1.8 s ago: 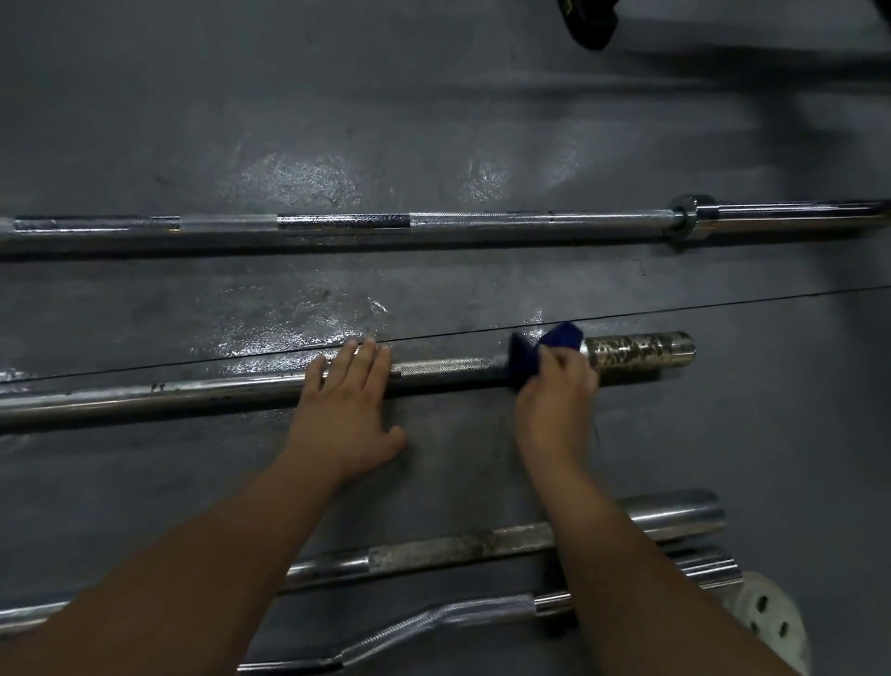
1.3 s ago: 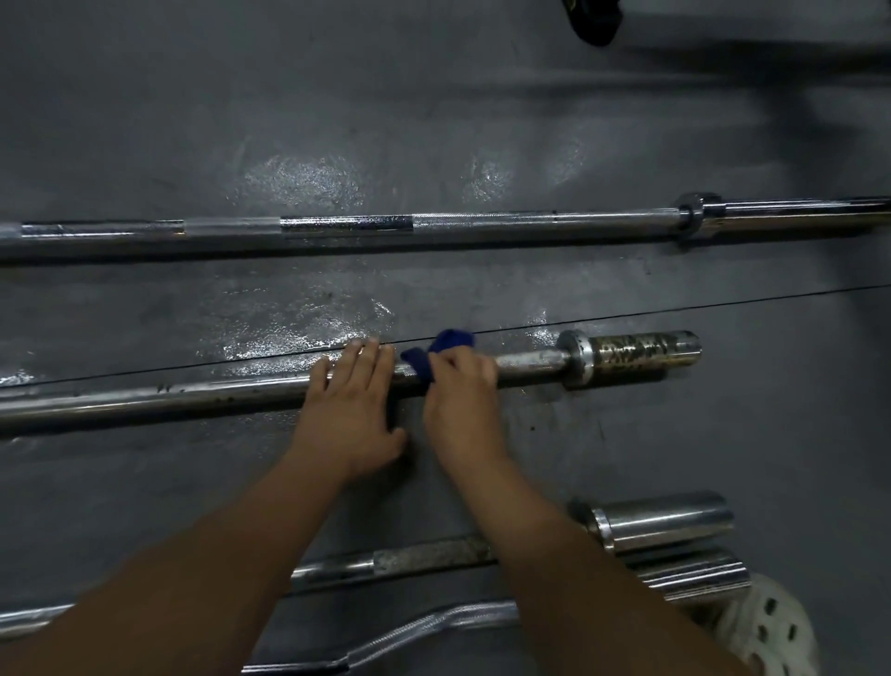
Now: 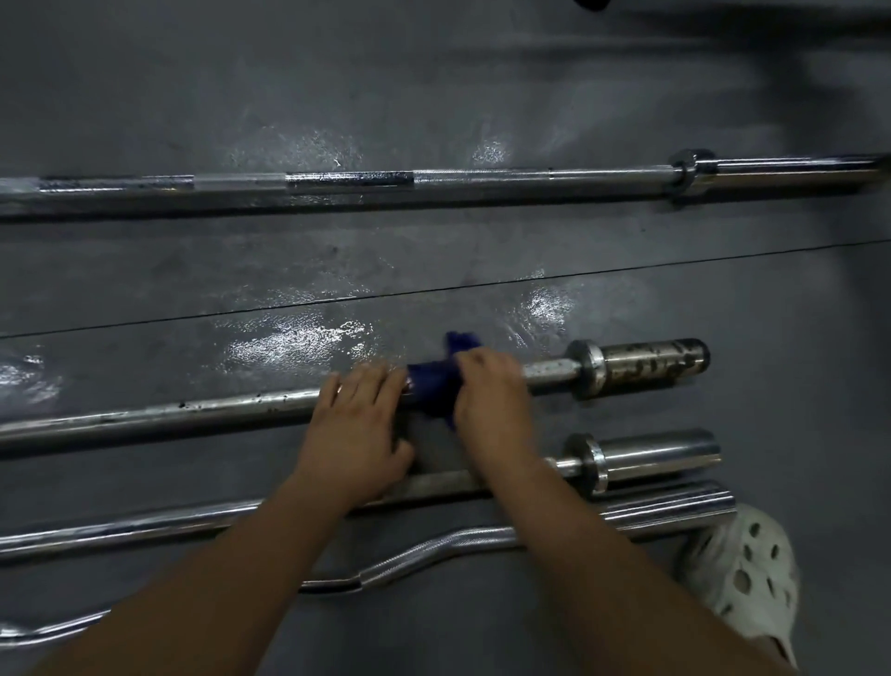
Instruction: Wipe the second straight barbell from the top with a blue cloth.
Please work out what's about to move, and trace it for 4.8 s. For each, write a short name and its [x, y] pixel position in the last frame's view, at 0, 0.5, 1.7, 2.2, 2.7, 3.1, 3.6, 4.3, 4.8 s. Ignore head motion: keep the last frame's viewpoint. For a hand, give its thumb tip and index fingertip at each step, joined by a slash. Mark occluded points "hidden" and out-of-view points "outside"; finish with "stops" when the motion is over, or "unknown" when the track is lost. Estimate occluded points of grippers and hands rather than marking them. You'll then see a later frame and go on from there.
blue cloth: [443, 374] [490, 373] [520, 402] [459, 403] [537, 401] [539, 402] [493, 399] [500, 375] [460, 367]
short straight barbell with tarnished sleeves: [216, 414] [214, 426] [219, 446] [221, 445] [224, 443] [222, 441] [220, 442] [226, 419] [231, 404]
left hand: [400, 446]/[393, 379] [398, 452]/[388, 392] [403, 479]/[389, 413] [405, 486]/[387, 417] [410, 479]/[388, 412] [409, 478]/[387, 411] [406, 477]/[388, 412] [414, 425]/[394, 359] [411, 408]/[389, 349]
right hand: [473, 393]/[461, 372] [482, 418]/[477, 376] [517, 445]/[516, 396] [475, 448]/[454, 397] [531, 443]/[543, 388] [521, 448]/[540, 392] [480, 449]/[475, 387] [501, 417]/[507, 356] [441, 406]/[432, 344]

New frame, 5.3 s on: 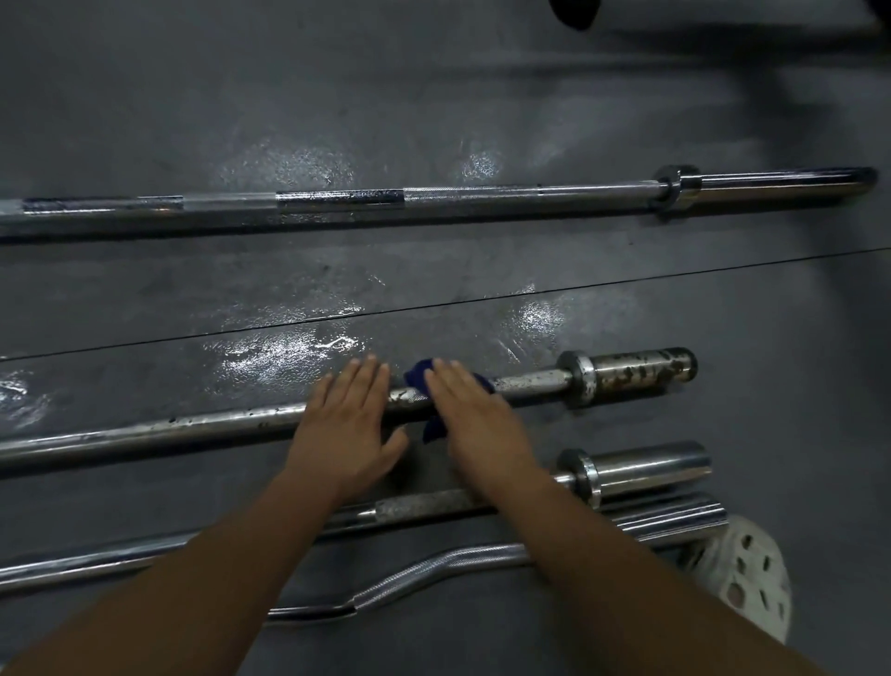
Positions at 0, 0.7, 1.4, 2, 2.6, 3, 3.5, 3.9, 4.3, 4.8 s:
blue cloth: [437, 385] [447, 401] [454, 447] [423, 420] [401, 406] [336, 412] [409, 403] [400, 402] [396, 397] [390, 391]
short straight barbell with tarnished sleeves: [223, 426] [227, 430] [185, 448] [185, 448] [204, 432] [198, 436] [204, 433] stops
left hand: [402, 426]/[382, 365] [377, 453]/[355, 371] [287, 523]/[221, 392] [362, 470]/[329, 378] [310, 485]/[298, 405] [299, 486]/[296, 408] [270, 498]/[276, 411] [253, 507]/[261, 414] [258, 505]/[265, 413] [265, 503]/[266, 412]
right hand: [456, 418]/[437, 360] [475, 424]/[464, 364] [534, 443]/[500, 350] [447, 403]/[442, 371] [416, 442]/[409, 382] [370, 437]/[364, 397] [422, 444]/[427, 393] [408, 452]/[416, 400] [418, 409]/[430, 389] [398, 400]/[413, 393]

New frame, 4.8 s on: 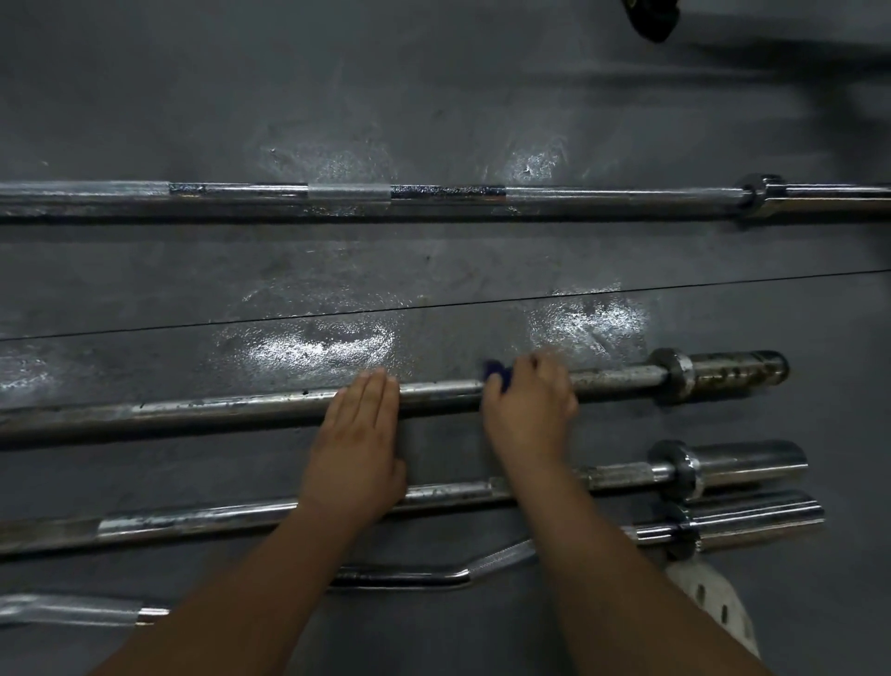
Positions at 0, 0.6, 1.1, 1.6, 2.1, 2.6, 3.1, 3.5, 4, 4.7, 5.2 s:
blue cloth: [498, 375] [423, 392] [419, 397] [530, 440] [470, 485] [463, 368] [336, 376] [282, 397] [417, 376] [391, 384] [376, 386]
short straight barbell with tarnished sleeves: [331, 406] [330, 404] [315, 408] [315, 409] [315, 409] [315, 409] [311, 406] [315, 405] [316, 404] [325, 405] [327, 405]
left hand: [386, 472]/[384, 388] [381, 472]/[382, 390] [376, 456]/[370, 371] [301, 499]/[261, 358] [245, 469]/[257, 331] [235, 451]/[238, 367] [213, 471]/[209, 394] [212, 473]/[210, 390] [211, 469]/[211, 383] [180, 478]/[178, 393] [165, 479]/[167, 394]
right hand: [509, 383]/[518, 378] [453, 409]/[433, 377] [460, 401]/[435, 363] [560, 419]/[517, 401] [507, 427]/[488, 460] [473, 358]/[470, 345] [350, 412]/[347, 386] [304, 432]/[313, 382] [415, 429]/[421, 378] [358, 432]/[367, 386] [342, 435]/[349, 388]

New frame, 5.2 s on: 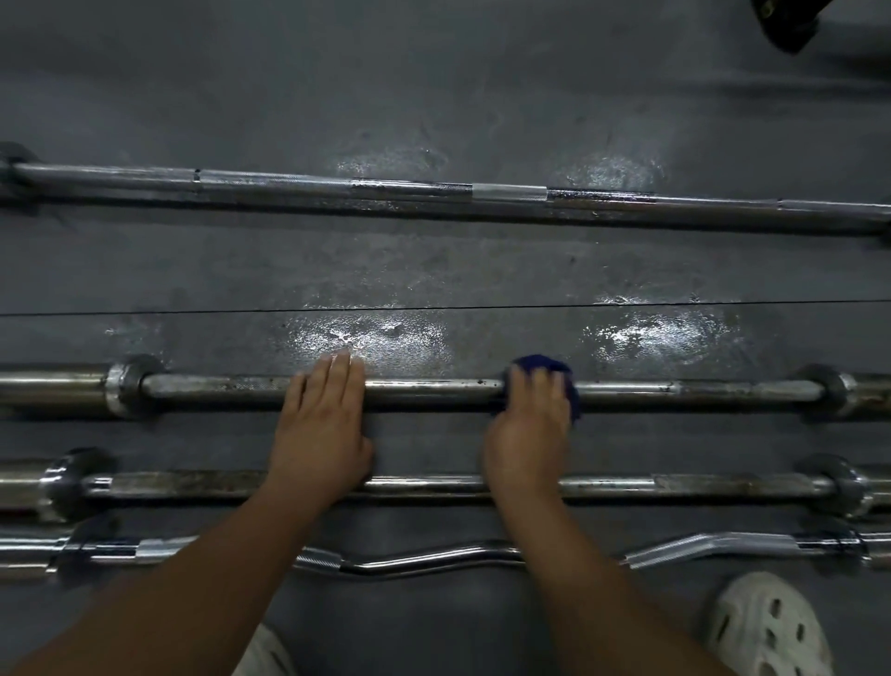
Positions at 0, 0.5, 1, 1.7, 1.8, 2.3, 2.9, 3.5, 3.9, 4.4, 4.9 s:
blue cloth: [542, 379] [560, 376] [471, 381] [603, 372] [512, 373] [439, 391] [493, 443] [381, 384] [433, 371] [333, 383] [424, 393]
left hand: [355, 448]/[351, 371] [355, 449]/[351, 372] [354, 434]/[351, 354] [356, 435]/[352, 352] [354, 437]/[351, 355] [352, 420]/[345, 325] [191, 489]/[191, 269] [208, 452]/[244, 337] [247, 457]/[289, 373] [253, 469]/[290, 383] [307, 456]/[333, 389]
right hand: [509, 422]/[512, 379] [541, 413]/[537, 380] [465, 416]/[467, 361] [582, 409]/[586, 373] [497, 409]/[487, 381] [449, 389]/[416, 342] [538, 438]/[500, 323] [399, 392]/[377, 337] [426, 412]/[431, 364] [343, 425]/[338, 381] [447, 415]/[441, 374]

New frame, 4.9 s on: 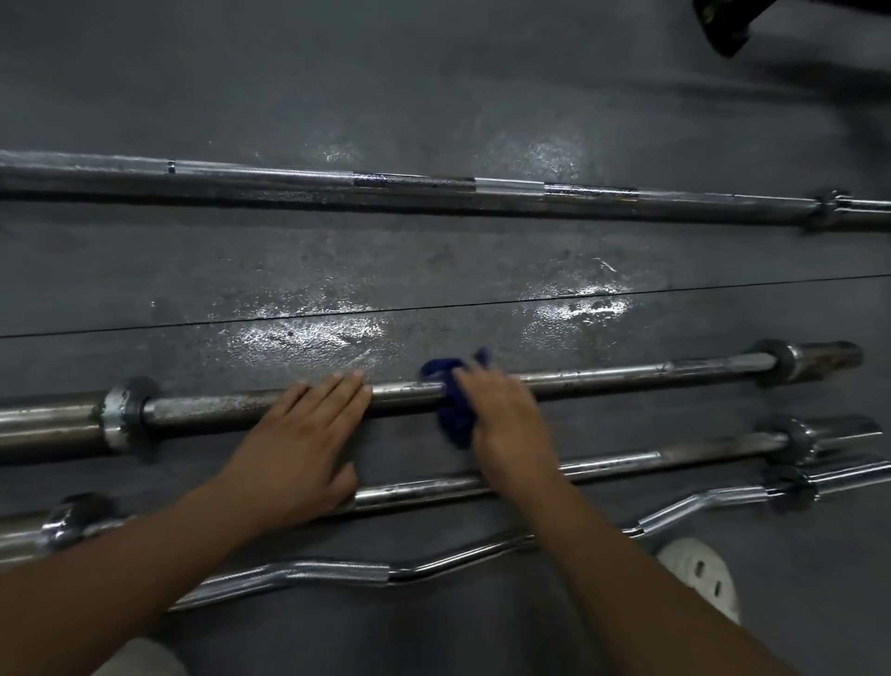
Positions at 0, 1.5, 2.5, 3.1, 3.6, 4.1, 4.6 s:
blue cloth: [454, 394] [414, 391] [457, 374] [455, 380] [458, 360] [380, 366] [389, 374]
short straight barbell with tarnished sleeves: [487, 389] [489, 388] [484, 387] [492, 386] [490, 372] [491, 364] [487, 363]
left hand: [346, 471]/[357, 398] [353, 470]/[362, 392] [352, 470]/[361, 391] [351, 466]/[368, 379] [351, 445]/[361, 363] [336, 445]/[343, 357] [333, 438]/[343, 358]
right hand: [482, 415]/[466, 374] [434, 410]/[409, 375] [468, 392]/[459, 376] [476, 399]/[456, 370] [453, 395]/[454, 352] [392, 386]/[378, 350] [394, 390]/[381, 353]

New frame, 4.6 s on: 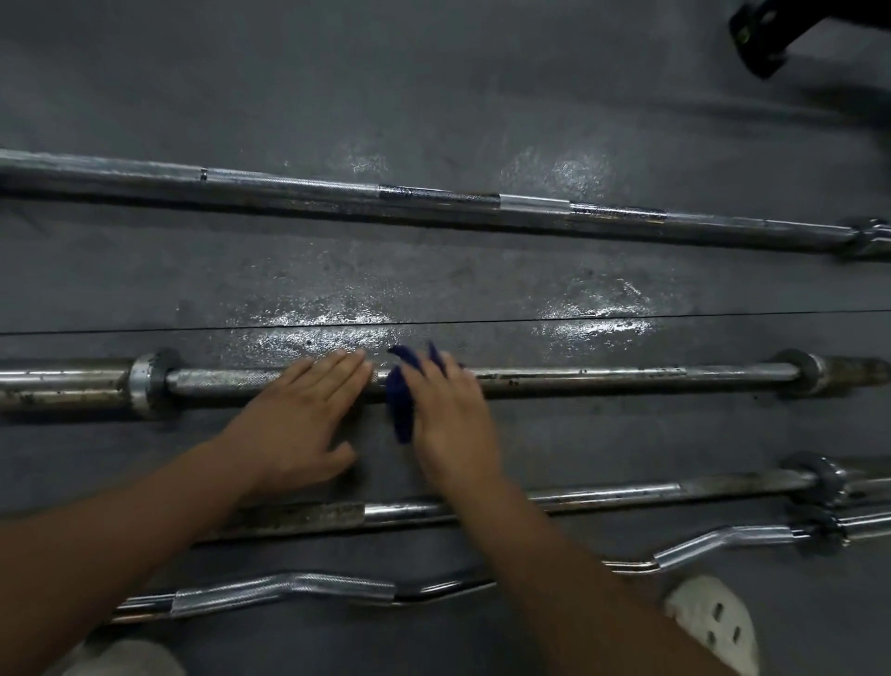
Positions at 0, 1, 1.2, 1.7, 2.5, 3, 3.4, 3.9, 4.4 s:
blue cloth: [405, 389] [488, 391] [359, 406] [399, 411] [360, 409] [344, 374] [340, 372] [356, 412] [383, 414]
short straight barbell with tarnished sleeves: [504, 381] [512, 401] [511, 411] [501, 412] [494, 412] [486, 390] [486, 386] [480, 414] [476, 428]
left hand: [346, 451]/[360, 370] [313, 475]/[317, 389] [315, 491]/[319, 402] [288, 480]/[296, 394] [256, 483]/[265, 400] [255, 426]/[255, 341] [260, 445]/[255, 356] [235, 491]/[242, 402] [208, 511]/[211, 422]
right hand: [409, 405]/[398, 366] [491, 412]/[484, 389] [368, 428]/[356, 392] [421, 422]/[413, 391] [362, 426]/[367, 388] [352, 379]/[352, 343] [350, 402]/[345, 359] [367, 406]/[376, 389] [385, 445]/[385, 413]

